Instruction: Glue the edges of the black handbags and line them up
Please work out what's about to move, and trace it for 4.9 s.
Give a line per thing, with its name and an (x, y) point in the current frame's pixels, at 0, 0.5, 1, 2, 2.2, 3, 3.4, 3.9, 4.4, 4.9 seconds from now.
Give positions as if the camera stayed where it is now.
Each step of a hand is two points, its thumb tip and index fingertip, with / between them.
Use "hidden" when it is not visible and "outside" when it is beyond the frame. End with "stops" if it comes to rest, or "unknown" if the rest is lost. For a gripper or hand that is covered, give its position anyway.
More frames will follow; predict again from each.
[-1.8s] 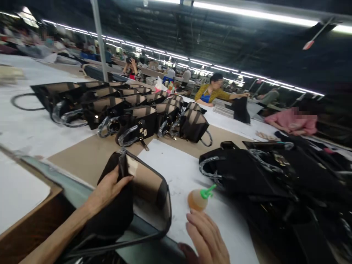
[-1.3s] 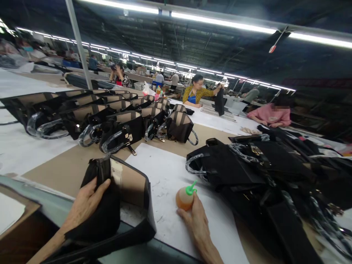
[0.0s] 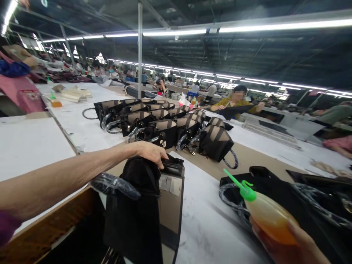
black handbag with beige side panels: (144, 211) (144, 216) (142, 217) (142, 218) (141, 220) (142, 218) (143, 218) (142, 222) (143, 224) (144, 228)
glue bottle with green nozzle: (269, 219) (226, 194) (218, 188) (220, 193) (219, 191) (212, 186) (211, 191) (213, 196) (212, 200) (210, 220)
left hand: (161, 170)/(163, 172) (162, 177)/(164, 178) (161, 179)/(163, 181) (160, 180)/(162, 181) (159, 180)/(162, 181) (160, 181)/(163, 181) (160, 180)/(163, 182) (161, 181)/(163, 182) stops
right hand: (281, 217)/(264, 209) (227, 195)/(232, 180) (218, 190)/(223, 176) (221, 192)/(227, 180) (216, 191)/(223, 178) (210, 191)/(217, 175) (210, 196)/(215, 179) (212, 201)/(217, 184) (212, 207)/(215, 189) (210, 228)/(211, 206)

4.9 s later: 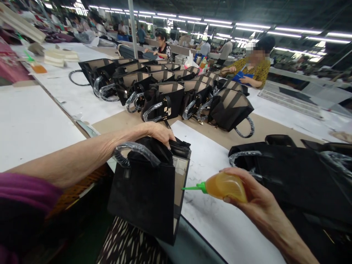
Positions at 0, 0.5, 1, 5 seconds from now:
black handbag with beige side panels: (151, 191) (152, 190) (144, 162) (122, 193)
glue bottle with green nozzle: (224, 188) (220, 206) (227, 193) (191, 202)
left hand: (168, 151)/(171, 152) (168, 151)/(171, 153) (160, 128)/(166, 133) (112, 207)/(148, 185)
right hand: (225, 195)/(226, 174) (218, 215)/(218, 192) (233, 197)/(231, 175) (192, 207)/(192, 188)

